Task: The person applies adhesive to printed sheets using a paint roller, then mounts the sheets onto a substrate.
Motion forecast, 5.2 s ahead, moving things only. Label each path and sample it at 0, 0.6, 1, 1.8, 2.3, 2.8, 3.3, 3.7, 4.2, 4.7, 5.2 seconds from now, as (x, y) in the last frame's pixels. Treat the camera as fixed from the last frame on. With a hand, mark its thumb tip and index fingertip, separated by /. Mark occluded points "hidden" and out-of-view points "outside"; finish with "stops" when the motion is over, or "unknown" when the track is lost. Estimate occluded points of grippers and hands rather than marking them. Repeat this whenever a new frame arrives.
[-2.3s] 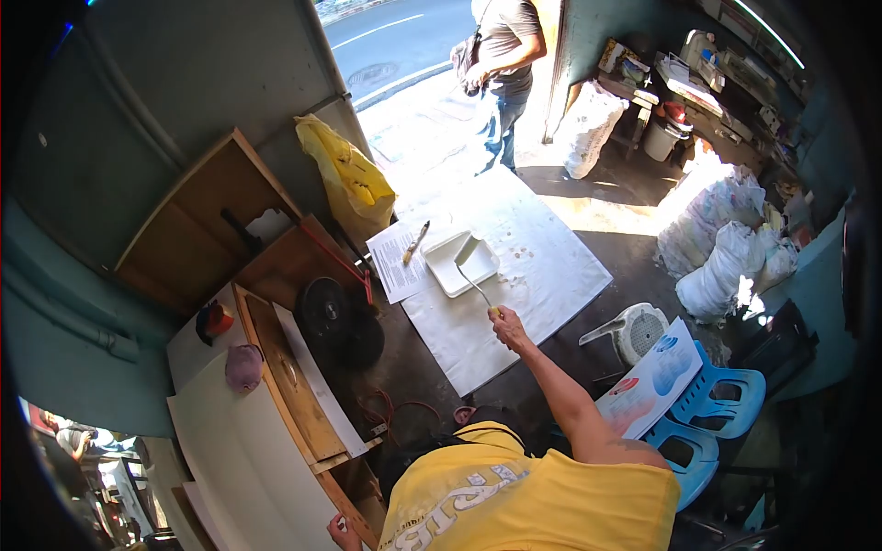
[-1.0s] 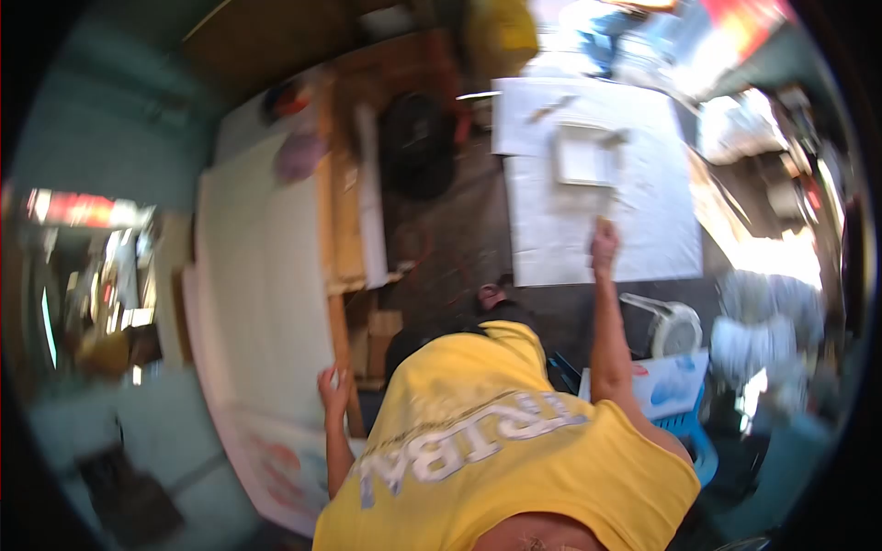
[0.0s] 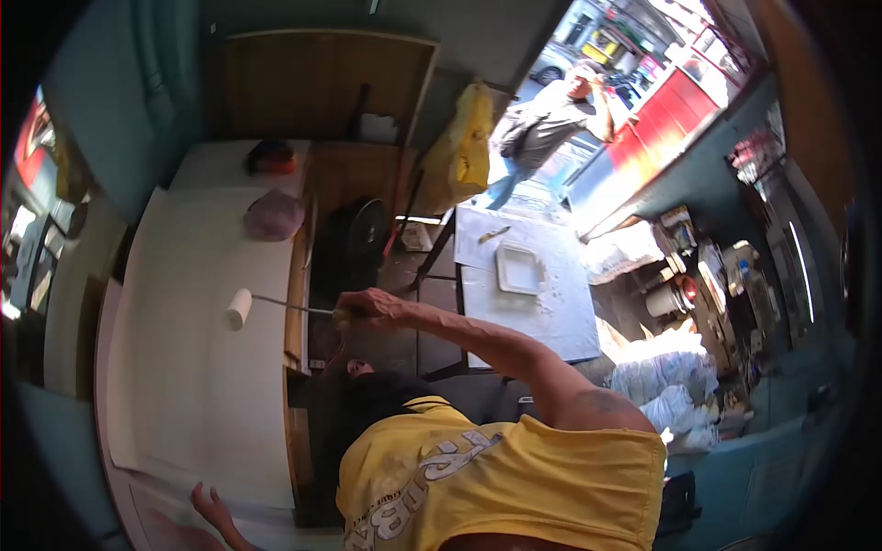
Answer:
small paint roller: (241, 307) (223, 451) (217, 467) (233, 273) (225, 245) (217, 299) (209, 405) (212, 469) (211, 455) (215, 315) (230, 331)
left hand: (211, 490)/(198, 481) (203, 482)/(180, 466) (207, 476)/(186, 464) (207, 478)/(180, 457) stops
right hand: (346, 326)/(344, 310) (204, 374)/(207, 375) (188, 400)/(193, 396) (223, 208)/(226, 209) (217, 187)/(219, 184) (201, 234)/(204, 234) (182, 337)/(189, 336) (176, 406)/(183, 401) (177, 391)/(181, 383) (199, 249)/(204, 245) (220, 258)/(223, 256)

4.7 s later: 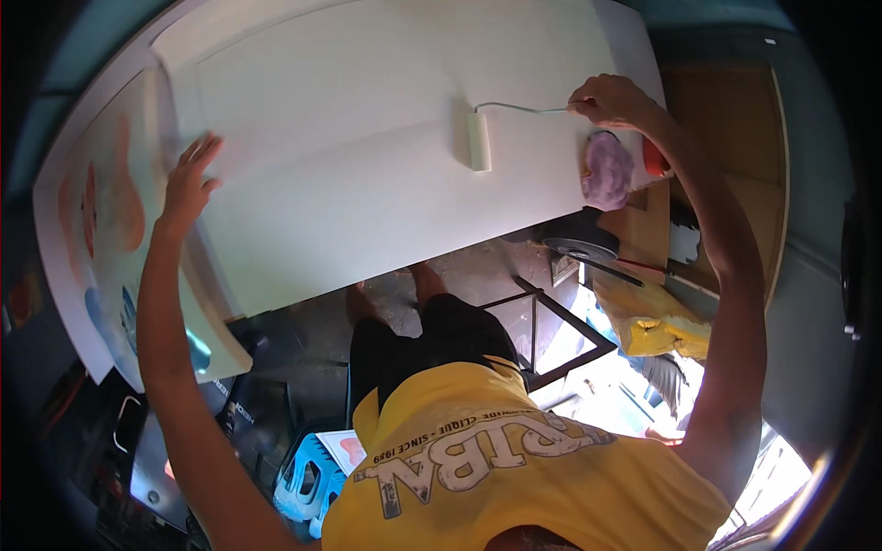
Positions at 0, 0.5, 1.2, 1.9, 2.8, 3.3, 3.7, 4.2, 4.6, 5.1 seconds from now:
small paint roller: (478, 139) (467, 182) (259, 238) (556, 173) (358, 187) (288, 214) (266, 237) (313, 316) (270, 304) (399, 256)
right hand: (579, 105)/(582, 108) (580, 155)/(581, 158) (337, 180)/(343, 182) (637, 153)/(637, 154) (452, 129)/(455, 128) (379, 284)/(382, 275) (319, 325)/(325, 320) (393, 399)/(395, 386) (354, 277)/(363, 273) (501, 221)/(501, 220)

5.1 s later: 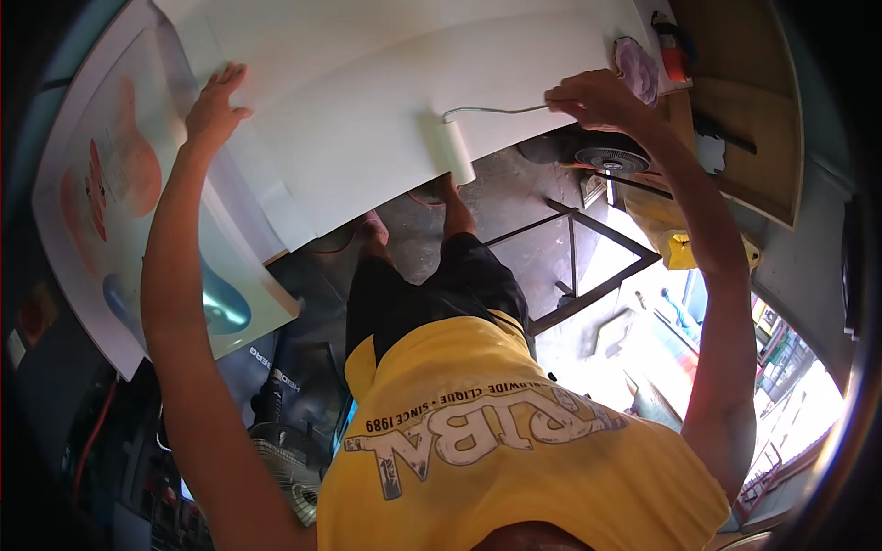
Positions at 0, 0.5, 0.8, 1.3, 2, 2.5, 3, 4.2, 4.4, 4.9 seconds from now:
small paint roller: (458, 150) (589, 105) (615, 100) (583, 9) (602, 132) (594, 24) (592, 42) (585, 110) (583, 113) (586, 119)
left hand: (241, 109)/(244, 65) (235, 114)/(245, 66) (235, 113)/(247, 63) (234, 117)/(247, 62) (233, 119)/(243, 66) (237, 118)/(245, 64) (240, 114)/(248, 61) (489, 58)/(511, 39) (487, 54)/(507, 36) (495, 57)/(517, 45)
right hand: (559, 104)/(558, 104) (660, 88)/(653, 80) (680, 85)/(674, 79) (643, 79)/(638, 76) (653, 195)/(649, 191) (642, 98)/(638, 94) (639, 114)/(633, 108) (630, 190)/(623, 184) (627, 192)/(620, 189) (625, 198)/(619, 192)

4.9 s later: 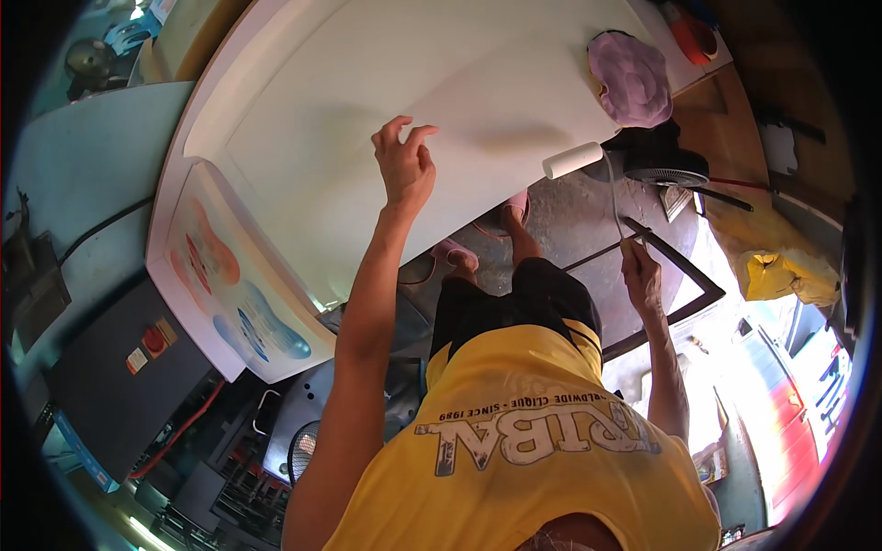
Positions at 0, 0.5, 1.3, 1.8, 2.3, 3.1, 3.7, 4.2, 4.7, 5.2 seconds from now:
small paint roller: (573, 160) (654, 150) (636, 149) (528, 62) (526, 39) (608, 176) (373, 241) (284, 258) (357, 314) (473, 356)
left hand: (419, 149)/(433, 129) (570, 177)/(588, 151) (583, 192)/(596, 168) (459, 264)/(458, 250) (451, 282)/(446, 266) (431, 283)/(425, 265) (299, 316)/(293, 307) (276, 250)/(266, 225) (272, 252)/(263, 226) (334, 309)/(319, 297)
right hand: (627, 251)/(625, 241) (664, 257)/(661, 246) (653, 254)/(650, 245) (610, 136)/(612, 132) (616, 104)/(611, 98) (665, 249)/(665, 241) (451, 314)/(450, 303) (336, 300)/(345, 294) (413, 372)/(416, 366) (487, 412)/(483, 408)

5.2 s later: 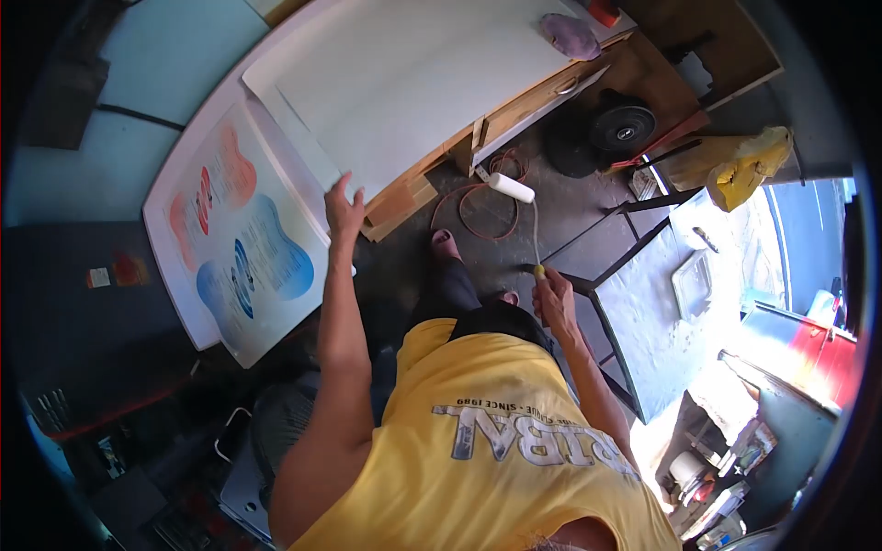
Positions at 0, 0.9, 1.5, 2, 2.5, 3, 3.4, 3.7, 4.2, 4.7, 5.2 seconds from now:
small paint roller: (511, 187) (687, 336) (693, 286) stops
left hand: (361, 190)/(349, 172) (642, 249)/(651, 240) (656, 267)/(674, 257) (678, 289)/(693, 274) (690, 298)/(705, 280) (680, 281)/(693, 265) (670, 253)/(680, 235) (668, 255)/(676, 238) (668, 266)/(671, 254) (509, 177)/(507, 170) (510, 107)/(508, 89)
right hand: (540, 271)/(533, 279) (641, 375)/(638, 375) (674, 339)/(673, 341) (676, 338)/(675, 341) (677, 341)/(676, 345) (678, 338)/(677, 343) (676, 335)/(679, 340) (674, 336)/(680, 339) (676, 335)/(684, 337) (683, 288)/(698, 279) (587, 83)/(590, 90)

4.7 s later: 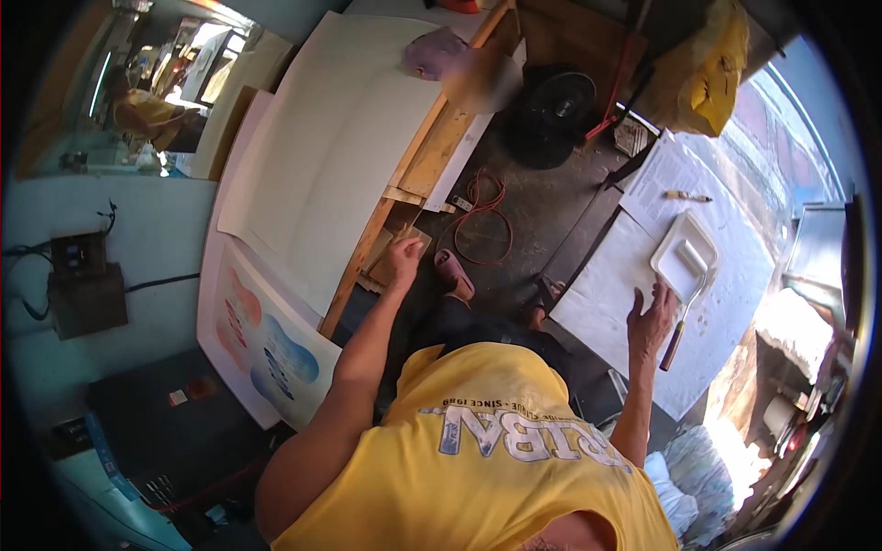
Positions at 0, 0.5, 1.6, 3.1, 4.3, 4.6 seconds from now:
printed sheet with red and blue design and white back: (351, 179) (351, 179) (371, 151) (315, 182) (349, 171) (354, 177)
left hand: (419, 244)/(417, 238) (378, 192)/(373, 173) (442, 69)/(438, 67) (237, 261)/(245, 252) (282, 222)/(266, 217) (289, 224)/(272, 218)
right hand: (641, 292)/(659, 274) (462, 103)/(473, 105) (437, 48)/(435, 41) (325, 75)/(336, 79) (349, 93)/(333, 81) (405, 68)/(401, 47)

